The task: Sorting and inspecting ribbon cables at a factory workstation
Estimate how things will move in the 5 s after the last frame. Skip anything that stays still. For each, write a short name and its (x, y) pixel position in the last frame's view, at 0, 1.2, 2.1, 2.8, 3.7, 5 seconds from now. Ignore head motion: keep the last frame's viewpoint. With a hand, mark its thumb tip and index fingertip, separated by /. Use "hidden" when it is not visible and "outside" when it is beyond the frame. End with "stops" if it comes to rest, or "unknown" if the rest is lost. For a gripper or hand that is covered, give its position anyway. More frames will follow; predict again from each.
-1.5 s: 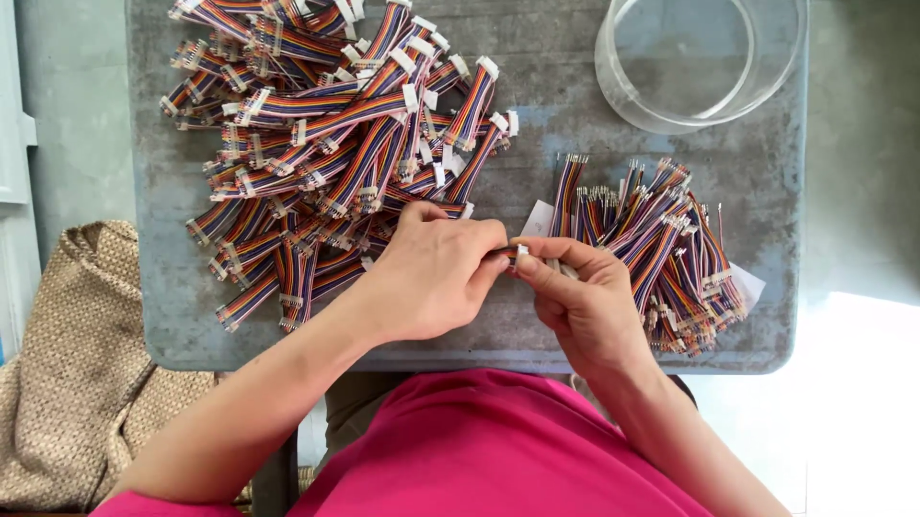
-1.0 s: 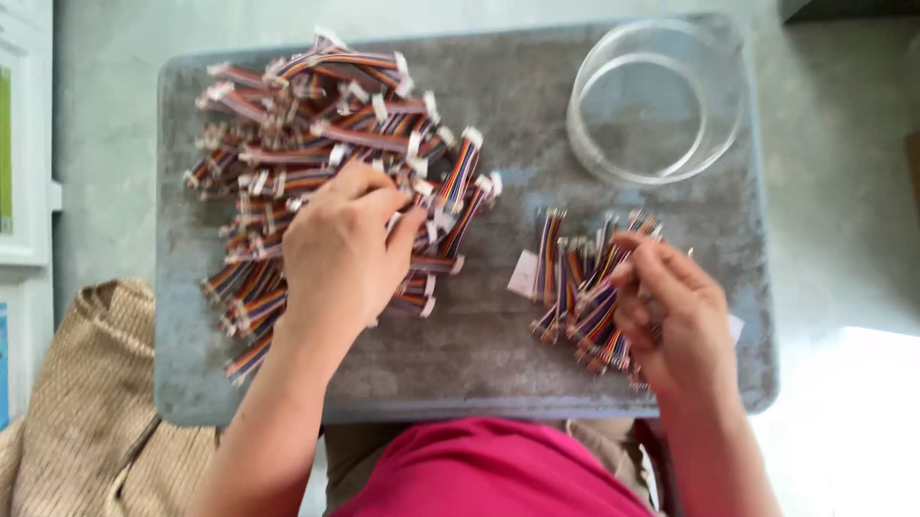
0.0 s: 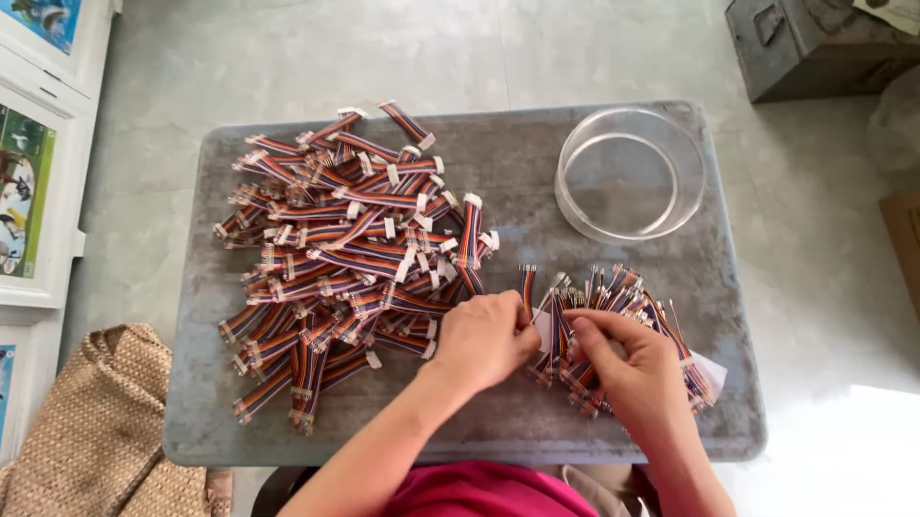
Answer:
rainbow ribbon cable: (526, 292) (514, 300) (500, 380) (516, 338) (496, 345) (504, 362)
left hand: (532, 329)/(517, 327) (538, 327)/(553, 319) (535, 348)/(539, 356) (523, 340)/(532, 352) (502, 353)/(506, 373) (498, 373)/(499, 390)
right hand: (578, 324)/(562, 317) (535, 342)/(548, 385) (533, 324)/(518, 343) (539, 317)/(526, 331) (508, 352)/(507, 335) (534, 366)/(523, 348)

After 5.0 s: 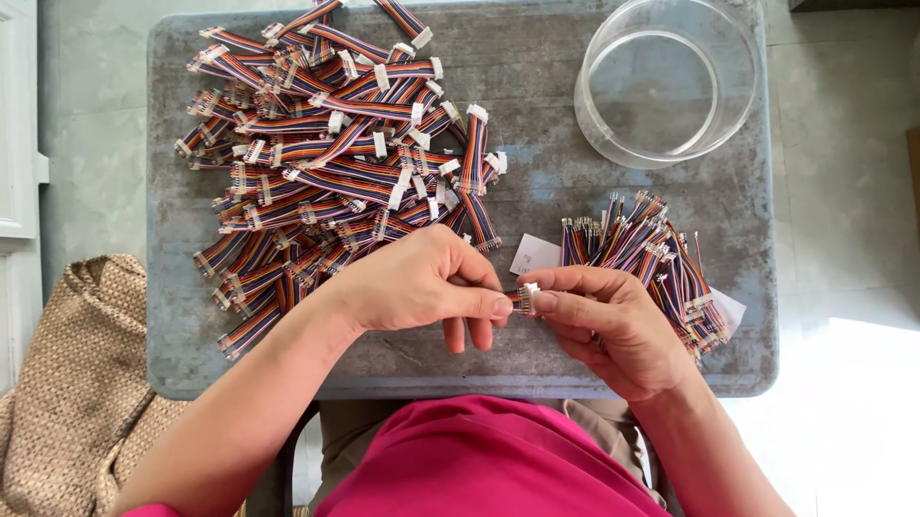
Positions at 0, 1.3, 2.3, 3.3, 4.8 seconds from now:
rainbow ribbon cable: (510, 300) (503, 298) (488, 293) (500, 286) (447, 234)
left hand: (503, 313)/(503, 330) (503, 308)/(510, 313) (500, 310)/(501, 323) (499, 299)/(496, 319) (582, 292)/(585, 280)
right hand: (542, 304)/(529, 284) (527, 309)/(530, 292) (506, 308)/(511, 293) (518, 294)/(520, 280) (640, 301)/(620, 306)

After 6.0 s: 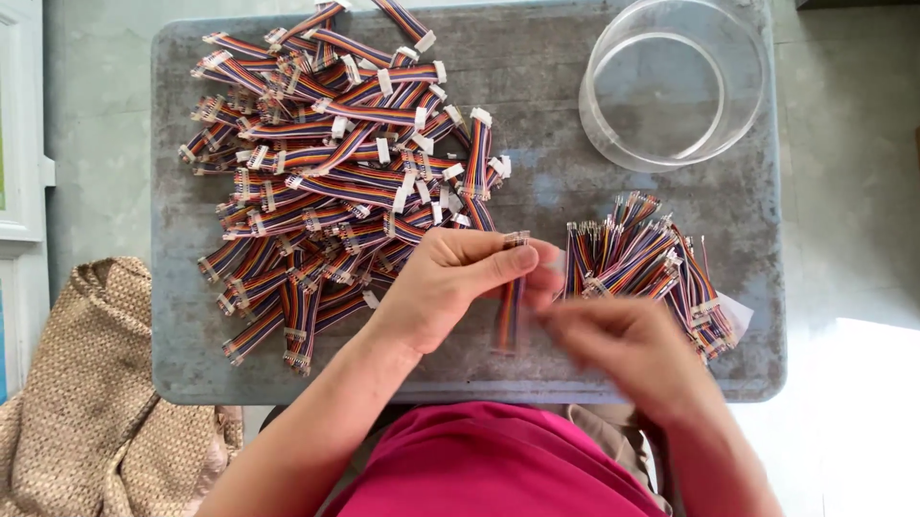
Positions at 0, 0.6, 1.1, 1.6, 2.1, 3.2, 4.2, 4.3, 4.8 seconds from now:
rainbow ribbon cable: (510, 294) (524, 283) (527, 309) (515, 316) (513, 322) (510, 317) (508, 316) (509, 315) (507, 302)
left hand: (533, 257)/(553, 257) (524, 294)/(533, 301) (528, 322)/(535, 336) (519, 332)/(509, 350) (512, 335)/(506, 349) (511, 328)/(511, 334) (508, 325)/(520, 329) (508, 327)/(521, 331) (513, 311)/(520, 328)
right hand: (560, 328)/(532, 318) (573, 282)/(551, 261) (542, 305)/(531, 287) (547, 319)/(534, 311) (545, 328)/(537, 307) (541, 321)/(534, 306) (541, 321)/(541, 309) (539, 320)/(537, 307) (529, 311)/(536, 296)

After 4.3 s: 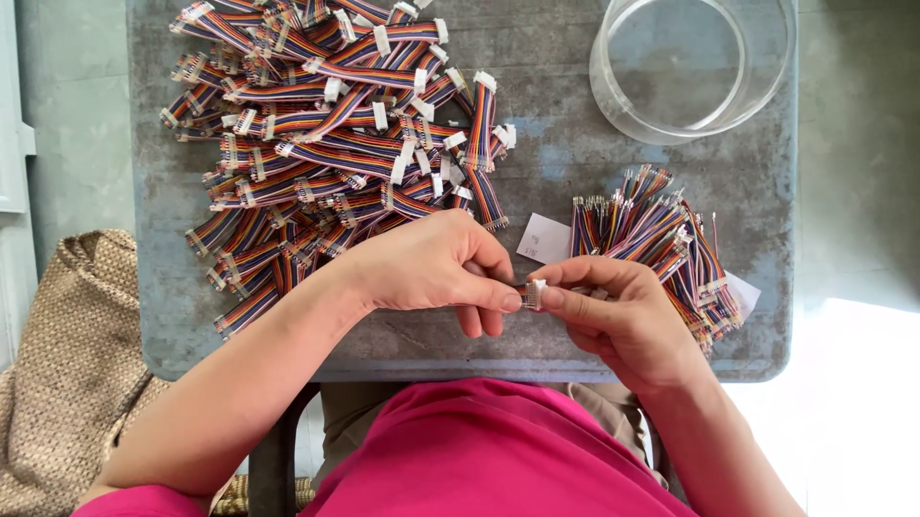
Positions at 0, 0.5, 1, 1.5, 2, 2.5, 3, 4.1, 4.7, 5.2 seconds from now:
rainbow ribbon cable: (515, 293) (512, 279) (509, 264) (511, 270) (508, 276) (502, 265) (446, 244) stops
rainbow ribbon cable: hidden hidden hidden hidden hidden hidden (594, 276) (523, 338) (533, 301) (524, 302)
left hand: (511, 305)/(524, 309) (516, 289)/(523, 306) (517, 275)/(515, 303) (511, 281)/(500, 303) (503, 279)/(504, 284) (501, 274)/(488, 280) (618, 333)/(589, 313) (569, 304)/(554, 336) (534, 313)/(547, 321) (529, 322)/(534, 326)
right hand: (543, 298)/(540, 285) (532, 289)/(539, 274) (532, 277)/(536, 268) (522, 282)/(529, 271) (523, 285)/(530, 275) (517, 274)/(521, 262) (787, 235)/(744, 239) (562, 270)/(547, 289) (565, 249)/(538, 241) (542, 274)/(532, 261)

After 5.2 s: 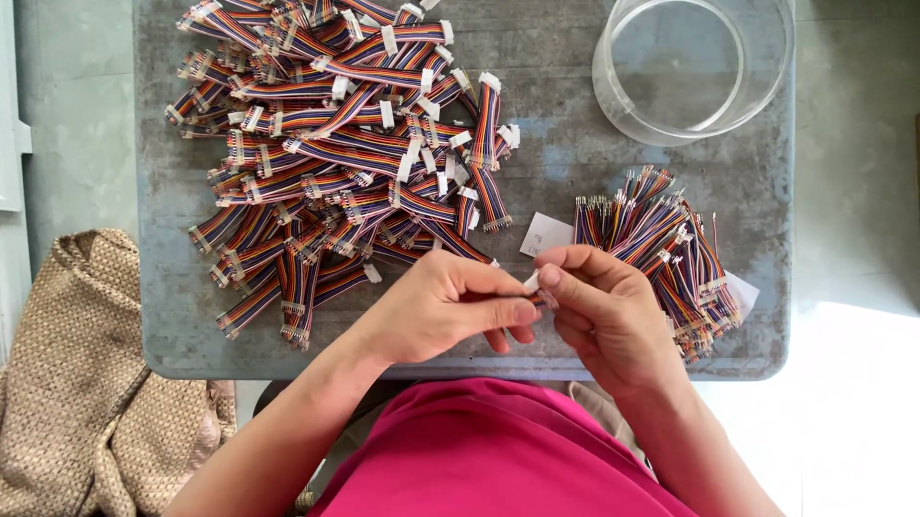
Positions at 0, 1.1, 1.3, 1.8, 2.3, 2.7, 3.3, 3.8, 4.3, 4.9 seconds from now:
rainbow ribbon cable: (529, 297) (519, 291) (517, 293) (518, 278) (513, 275) (511, 271) (505, 271) (512, 269) (524, 257) (527, 256)
left hand: (534, 316)/(539, 320) (520, 300)/(521, 316) (514, 306)/(519, 317) (530, 292)/(533, 307) (512, 286)/(522, 300) (515, 287)/(525, 298) (504, 279)/(510, 298) (507, 270)/(488, 285) (522, 253)/(516, 244) (518, 242)/(524, 238)
right hand: (546, 269)/(536, 257) (554, 297)/(548, 275) (551, 300)/(543, 279) (541, 284)/(548, 266) (539, 292)/(548, 275) (537, 283)/(542, 270) (526, 280)/(531, 267) (517, 279)/(521, 266) (541, 262)/(536, 250) (541, 259)/(534, 252)

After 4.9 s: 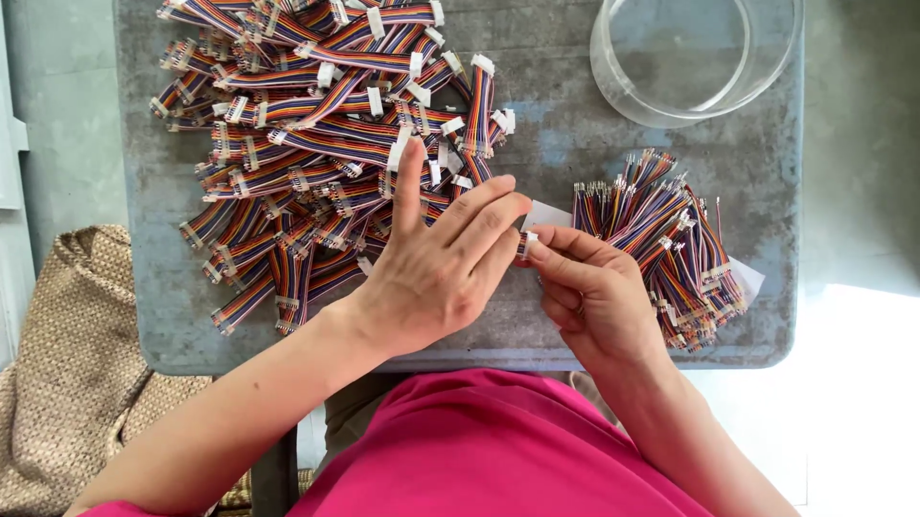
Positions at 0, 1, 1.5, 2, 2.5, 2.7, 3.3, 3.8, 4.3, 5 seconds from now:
rainbow ribbon cable: (520, 246) (424, 196) stops
rainbow ribbon cable: hidden (637, 231) (660, 215) (594, 228) (542, 241) (550, 301) (518, 292) (507, 276) (544, 293) (527, 286)
left hand: (509, 232)/(516, 226) (633, 275)/(580, 246) (622, 231)/(608, 247) (596, 285)/(614, 261) (563, 221)/(585, 221) (591, 286)/(552, 317) (571, 256)/(580, 269) (536, 258)/(551, 265) (543, 307)/(549, 312) (533, 304)/(532, 318)
right hand: (535, 248)/(529, 240) (781, 188)/(741, 195) (646, 263)/(629, 276) (584, 290)/(568, 295) (576, 295)/(551, 306) (597, 229)/(573, 234) (583, 234)/(560, 233) (559, 249)/(532, 225) (562, 278)/(550, 258) (550, 292)/(543, 277)

